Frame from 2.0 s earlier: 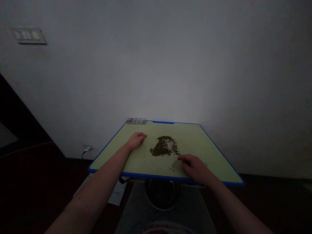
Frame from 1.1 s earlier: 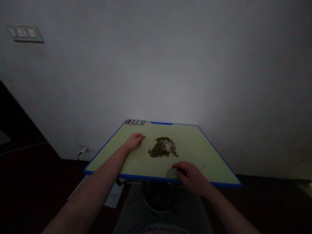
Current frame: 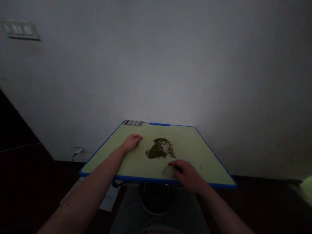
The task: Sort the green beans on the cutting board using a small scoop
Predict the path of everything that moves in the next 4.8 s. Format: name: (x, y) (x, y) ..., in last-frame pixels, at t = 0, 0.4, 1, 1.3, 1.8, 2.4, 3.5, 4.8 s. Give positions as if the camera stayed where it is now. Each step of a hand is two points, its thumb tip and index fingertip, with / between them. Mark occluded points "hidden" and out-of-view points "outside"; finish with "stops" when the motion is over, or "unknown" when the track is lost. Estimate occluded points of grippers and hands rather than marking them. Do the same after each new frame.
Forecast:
small clear plastic scoop: (168, 172) (185, 155) (183, 156) (182, 155) (182, 155) (184, 154) (183, 154) (187, 152)
right hand: (177, 168)/(170, 163) (191, 154)/(186, 149) (189, 155)/(183, 150) (189, 155)/(184, 150) (189, 155)/(183, 150) (190, 154)/(185, 149) (189, 153)/(184, 148) (192, 152)/(189, 147)

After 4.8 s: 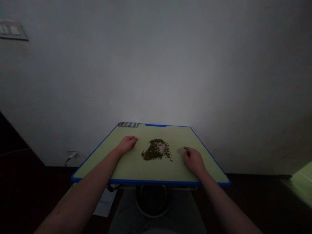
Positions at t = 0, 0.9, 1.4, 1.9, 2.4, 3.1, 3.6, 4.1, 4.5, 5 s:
small clear plastic scoop: (182, 153) (177, 155) (176, 156) (175, 156) (169, 162) (170, 166) (170, 172) (167, 175) (163, 170) (160, 174)
right hand: (186, 152)/(184, 148) (182, 154)/(179, 150) (182, 155)/(178, 151) (180, 155)/(176, 151) (176, 162)/(171, 157) (177, 166)/(173, 160) (177, 171)/(172, 165) (175, 175)/(170, 168) (171, 170)/(165, 164) (168, 172)/(162, 167)

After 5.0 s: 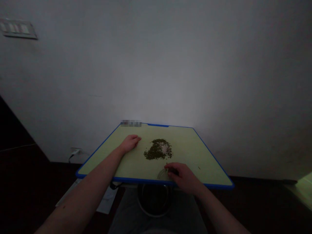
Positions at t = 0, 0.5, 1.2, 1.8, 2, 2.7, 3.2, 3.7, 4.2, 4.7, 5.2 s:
small clear plastic scoop: (164, 174) (172, 162) (170, 169) (170, 172) (170, 169) (167, 166) (163, 174) (180, 160) (177, 156) (175, 155) (168, 160)
right hand: (172, 173)/(166, 167) (178, 161)/(174, 157) (178, 168)/(173, 163) (178, 171)/(172, 166) (178, 168)/(172, 163) (174, 166)/(169, 161) (172, 171)/(166, 167) (186, 160)/(182, 155) (181, 155)/(178, 151) (180, 155)/(177, 151) (173, 158)/(169, 153)

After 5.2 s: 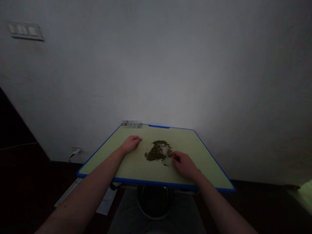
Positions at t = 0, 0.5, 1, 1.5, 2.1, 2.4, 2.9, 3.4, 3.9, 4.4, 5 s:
small clear plastic scoop: (169, 161) (166, 165) (167, 167) (169, 163) (182, 162) (179, 159) (186, 157) (181, 156) (183, 157) (173, 172) (171, 167)
right hand: (174, 160)/(170, 155) (173, 164)/(168, 159) (174, 166)/(169, 160) (176, 163)/(173, 157) (186, 159)/(184, 155) (183, 158)/(182, 154) (190, 156)/(189, 152) (186, 156)/(185, 151) (189, 157)/(187, 152) (180, 171)/(176, 167) (178, 168)/(174, 163)

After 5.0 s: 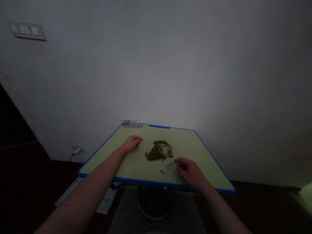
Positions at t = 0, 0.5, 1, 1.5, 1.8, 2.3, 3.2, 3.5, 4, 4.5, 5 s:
small clear plastic scoop: (172, 168) (168, 177) (169, 169) (169, 170) (167, 175) (166, 170) (161, 173) (162, 176) (165, 165) (164, 176) (173, 175)
right hand: (179, 168)/(175, 163) (177, 175)/(171, 170) (177, 169)/(172, 164) (177, 169)/(172, 164) (176, 173)/(170, 169) (174, 169)/(168, 165) (168, 170)/(163, 166) (170, 174)/(164, 170) (171, 164)/(166, 160) (172, 173)/(167, 169) (181, 175)/(176, 169)

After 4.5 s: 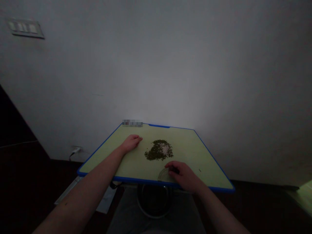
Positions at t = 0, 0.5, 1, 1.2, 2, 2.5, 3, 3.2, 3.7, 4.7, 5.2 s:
small clear plastic scoop: (164, 174) (172, 173) (180, 158) (178, 157) (179, 157) (178, 156) (180, 155) (178, 155) (185, 155) (177, 160) (176, 162)
right hand: (172, 172)/(166, 168) (180, 173)/(175, 168) (185, 157)/(183, 153) (184, 156)/(182, 152) (184, 157)/(183, 152) (183, 155)/(182, 150) (184, 155)/(183, 150) (183, 154)/(181, 150) (189, 155)/(188, 150) (183, 159)/(179, 154) (183, 161)/(179, 157)

